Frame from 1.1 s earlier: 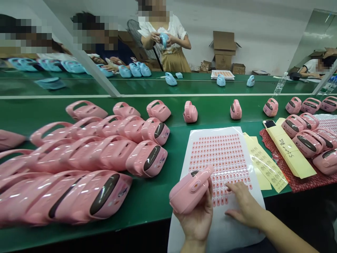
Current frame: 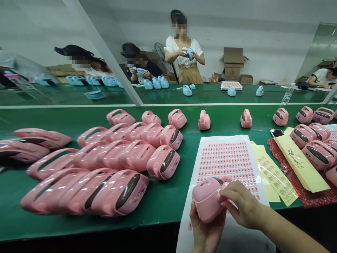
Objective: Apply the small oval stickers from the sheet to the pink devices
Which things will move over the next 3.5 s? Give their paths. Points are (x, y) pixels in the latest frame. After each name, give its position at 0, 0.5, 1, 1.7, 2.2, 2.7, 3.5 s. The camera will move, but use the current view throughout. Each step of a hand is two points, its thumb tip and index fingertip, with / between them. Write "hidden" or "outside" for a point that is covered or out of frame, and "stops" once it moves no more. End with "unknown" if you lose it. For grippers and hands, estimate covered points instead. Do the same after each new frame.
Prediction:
pink device with handle: (209, 199) (211, 197) (212, 196) (209, 194) (194, 198) (204, 202) (229, 210)
left hand: (197, 202)/(205, 190) (199, 197)/(211, 187) (200, 196)/(213, 184) (196, 196)/(209, 178) (174, 208)/(181, 184) unknown
right hand: (227, 204)/(218, 196) (228, 198)/(217, 194) (226, 194)/(217, 194) (228, 207)/(220, 187) (231, 217)/(228, 197) (242, 200)/(238, 197) (242, 231)/(237, 234)

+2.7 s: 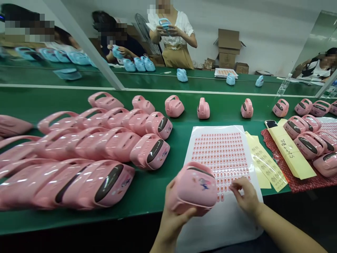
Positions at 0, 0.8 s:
pink device with handle: (195, 191) (221, 199)
right hand: (234, 188)/(231, 186) (235, 220)/(229, 222)

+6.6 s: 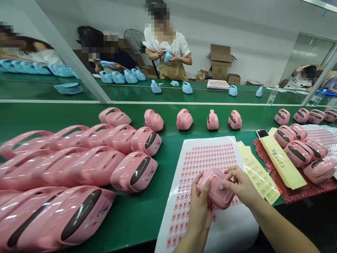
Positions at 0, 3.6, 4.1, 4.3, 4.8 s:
pink device with handle: (217, 188) hidden hidden hidden outside
white sheet of oval stickers: (211, 187) (220, 177) (224, 186) (224, 181) (225, 192)
right hand: (221, 184)/(223, 185) (193, 231)/(191, 207) (216, 230)/(207, 202) (214, 224)/(206, 206) (218, 226)/(207, 220)

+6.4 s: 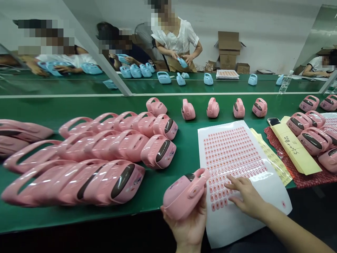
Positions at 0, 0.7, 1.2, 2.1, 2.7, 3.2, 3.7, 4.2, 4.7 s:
pink device with handle: (185, 195) (196, 198) (220, 203) (219, 205) (221, 206) stops
left hand: (167, 209)/(182, 177) (198, 219)/(173, 186) (218, 223)/(210, 187) (221, 223)/(208, 187) (225, 223)/(210, 186) stops
right hand: (229, 195)/(225, 173) (230, 182)/(231, 166) (223, 190)/(217, 174) (229, 200)/(217, 188) (233, 196)/(218, 192) (224, 193)/(220, 184) (222, 192)/(218, 181) (223, 191)/(219, 183) (224, 194)/(219, 189)

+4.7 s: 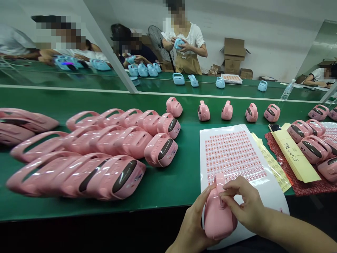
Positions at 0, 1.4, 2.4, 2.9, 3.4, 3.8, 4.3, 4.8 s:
pink device with handle: (220, 211) (245, 163) (247, 112) stops
pink device with handle: (252, 114) (252, 114) (254, 112) (241, 141) (228, 157) (218, 171) (215, 168) (213, 168)
left hand: (222, 228)/(211, 188) (237, 166)/(231, 144) (238, 155)/(239, 146) (236, 156)/(234, 142) unknown
right hand: (224, 195)/(220, 191) (258, 146)/(256, 138) (253, 104)/(256, 102) (255, 133)/(256, 128) (258, 140)/(259, 139) stops

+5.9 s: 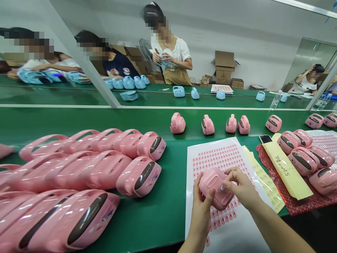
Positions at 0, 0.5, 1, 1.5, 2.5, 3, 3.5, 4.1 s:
pink device with handle: (216, 188) (211, 189) (181, 206) (183, 212) (195, 207) (198, 208) stops
left hand: (211, 184)/(202, 173) (202, 183)/(200, 174) (160, 208)/(168, 191) (163, 219)/(180, 194) (182, 214)/(201, 191) (184, 212)/(197, 191) (185, 212)/(201, 190) (185, 212)/(201, 189)
right hand: (221, 183)/(224, 186) (232, 180)/(229, 182) (210, 243)/(202, 228) (214, 217)/(215, 203) (213, 200)/(207, 198) (214, 197)/(213, 193) (212, 198)/(211, 195) (210, 202)/(213, 186)

